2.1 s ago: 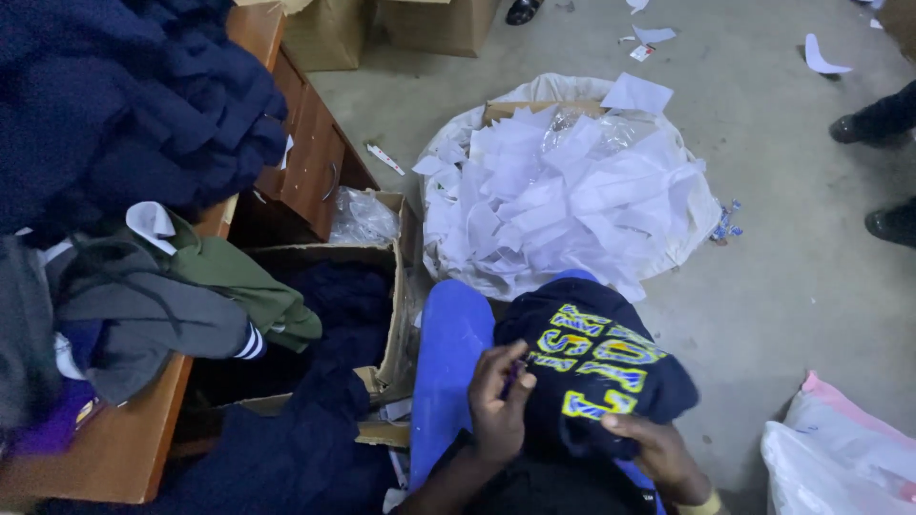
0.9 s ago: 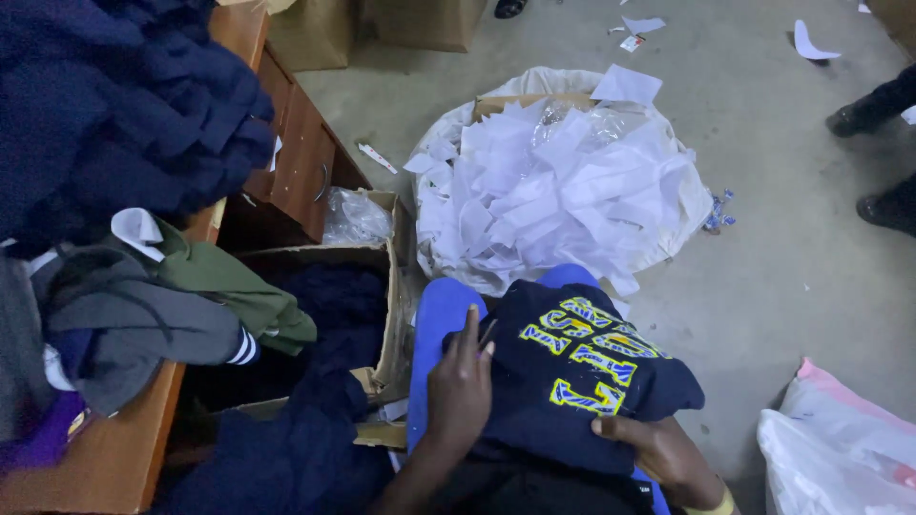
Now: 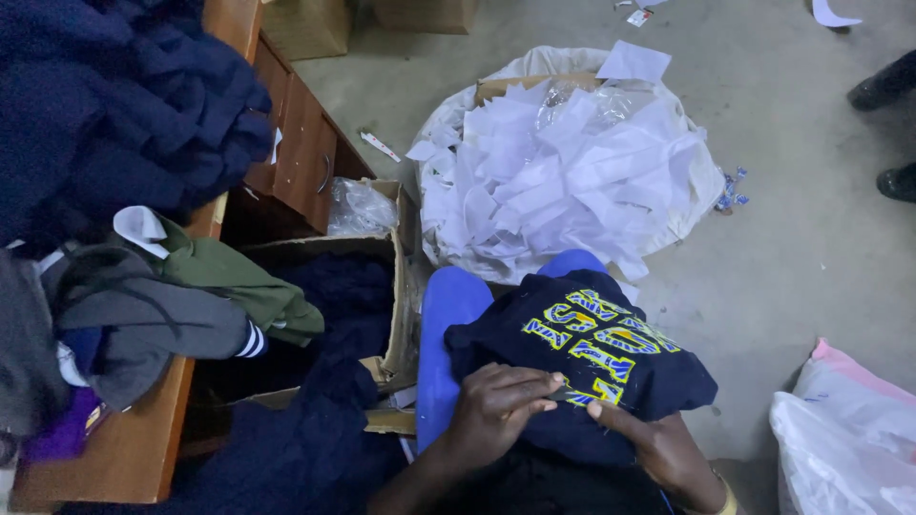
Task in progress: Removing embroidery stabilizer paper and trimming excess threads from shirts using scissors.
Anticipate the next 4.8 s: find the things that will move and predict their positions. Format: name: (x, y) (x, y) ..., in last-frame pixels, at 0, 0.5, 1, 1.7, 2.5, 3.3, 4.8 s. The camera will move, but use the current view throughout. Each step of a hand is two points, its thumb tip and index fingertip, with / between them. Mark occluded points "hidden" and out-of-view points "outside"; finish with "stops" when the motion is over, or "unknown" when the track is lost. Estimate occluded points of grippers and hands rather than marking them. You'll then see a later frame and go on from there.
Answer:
small purple-handled thread scissors: (561, 395) (562, 397) (524, 400) (590, 416) (539, 388) (545, 407) (554, 412)
left hand: (553, 401)/(561, 387) (555, 404)/(560, 387) (545, 404)/(546, 368) (587, 438)/(596, 410) (542, 397)/(544, 381) (543, 413)/(548, 397) (554, 415)/(559, 408)
right hand: (592, 404)/(608, 349) (614, 423)/(600, 396) (613, 442)/(602, 412) (617, 392)/(601, 371) (601, 400)/(591, 371) (604, 395)/(594, 364) (597, 407)/(588, 371)

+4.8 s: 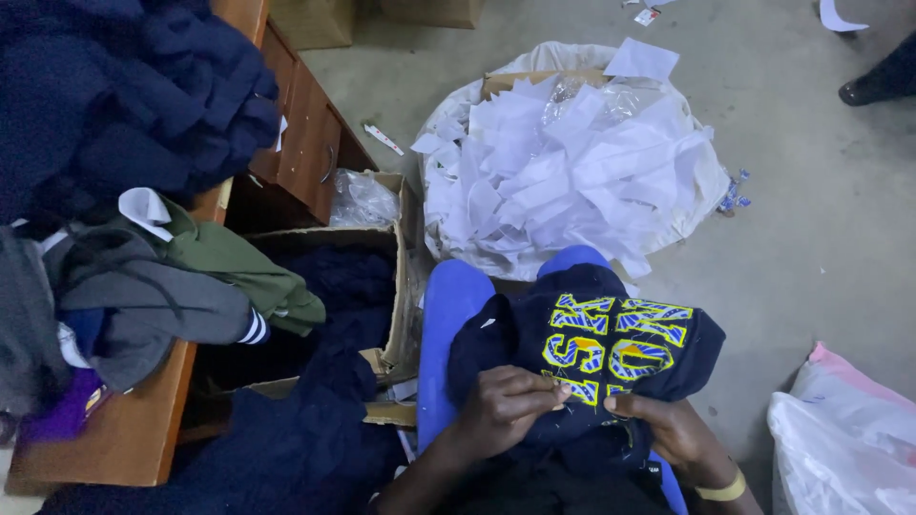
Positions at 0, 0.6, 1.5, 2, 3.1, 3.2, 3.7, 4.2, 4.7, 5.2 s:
small purple-handled thread scissors: (561, 399) (575, 400) (536, 381) (546, 400) (537, 394) (537, 389) (546, 389) (543, 387) (548, 390) (540, 387)
left hand: (561, 402)/(567, 395) (562, 407)/(573, 404) (540, 388)/(538, 366) (546, 406)/(545, 388) (541, 390)/(541, 385) (543, 391)/(539, 379) (542, 395)/(548, 389) (546, 391)/(544, 370) (554, 395)/(550, 376) (546, 390)/(540, 369)
right hand: (603, 396)/(594, 362) (596, 392)/(593, 358) (624, 419)/(621, 394) (629, 416)/(622, 380) (621, 434)/(611, 399) (622, 428)/(616, 387) (635, 428)/(633, 410) (621, 430)/(620, 389) (632, 444)/(625, 425) (621, 429)/(621, 381)

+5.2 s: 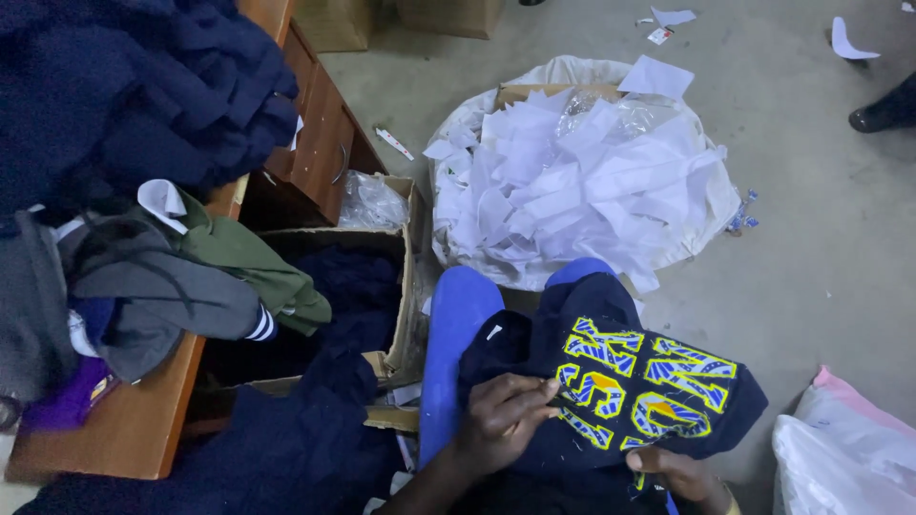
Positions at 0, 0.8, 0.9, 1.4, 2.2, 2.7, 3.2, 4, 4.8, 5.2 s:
navy shirt with yellow embroidered letters: (613, 378) (608, 378) (608, 378) (604, 379) (597, 379) (593, 380) (587, 381) (590, 383) stops
small purple-handled thread scissors: (554, 401) (568, 397) (566, 399) (566, 400) (587, 399) (589, 397) (597, 413) (595, 415) (595, 406) (592, 407)
left hand: (559, 404)/(555, 382) (573, 407)/(568, 385) (572, 407)/(565, 385) (568, 406)/(568, 388) (588, 408)/(589, 383) (587, 401)/(594, 388) (594, 422)/(601, 403) (594, 423)/(602, 415) (595, 412)/(593, 390) (595, 407)/(599, 399)
right hand: (629, 446)/(630, 397) (601, 438)/(607, 395) (599, 438)/(607, 393) (600, 441)/(620, 394) (649, 454)/(644, 430) (641, 450)/(636, 418) (654, 404)/(638, 374) (667, 398)/(653, 376) (680, 430)/(645, 385) (678, 428)/(641, 386)

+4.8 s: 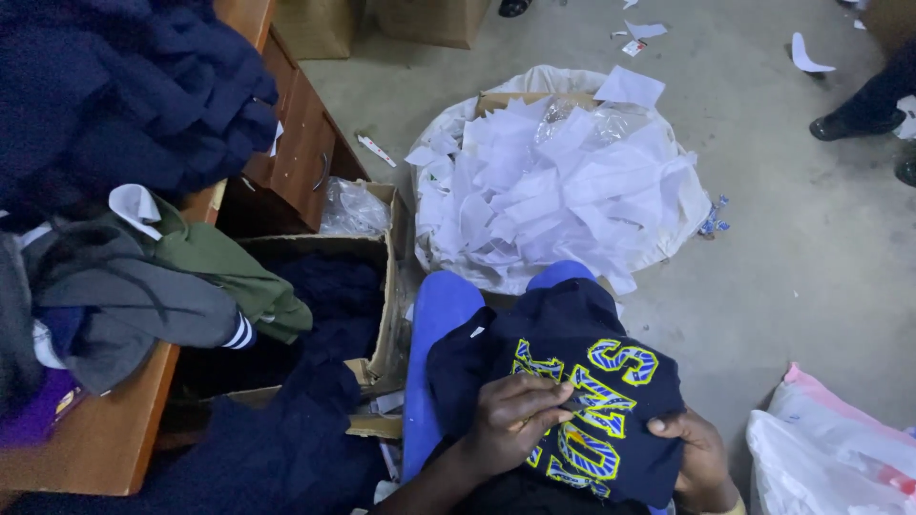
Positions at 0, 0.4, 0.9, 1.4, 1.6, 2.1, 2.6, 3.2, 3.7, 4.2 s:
small purple-handled thread scissors: (570, 403) (567, 404) (592, 417) (577, 414) (566, 397) (575, 410) (573, 411) (573, 408) (596, 439) (590, 429)
left hand: (570, 410)/(567, 388) (570, 405)/(573, 396) (589, 423)/(593, 399) (577, 420)/(578, 398) (565, 402)/(566, 380) (571, 415)/(577, 395) (578, 420)/(581, 392) (571, 413)/(573, 396) (599, 451)/(602, 422) (594, 435)/(597, 414)
right hand: (654, 425)/(620, 383) (651, 423)/(616, 384) (679, 425)/(635, 366) (614, 395)/(601, 361) (605, 402)/(593, 368) (608, 402)/(594, 383) (606, 402)/(591, 382) (600, 405)/(586, 380) (621, 390)/(602, 364) (624, 387)/(587, 365)

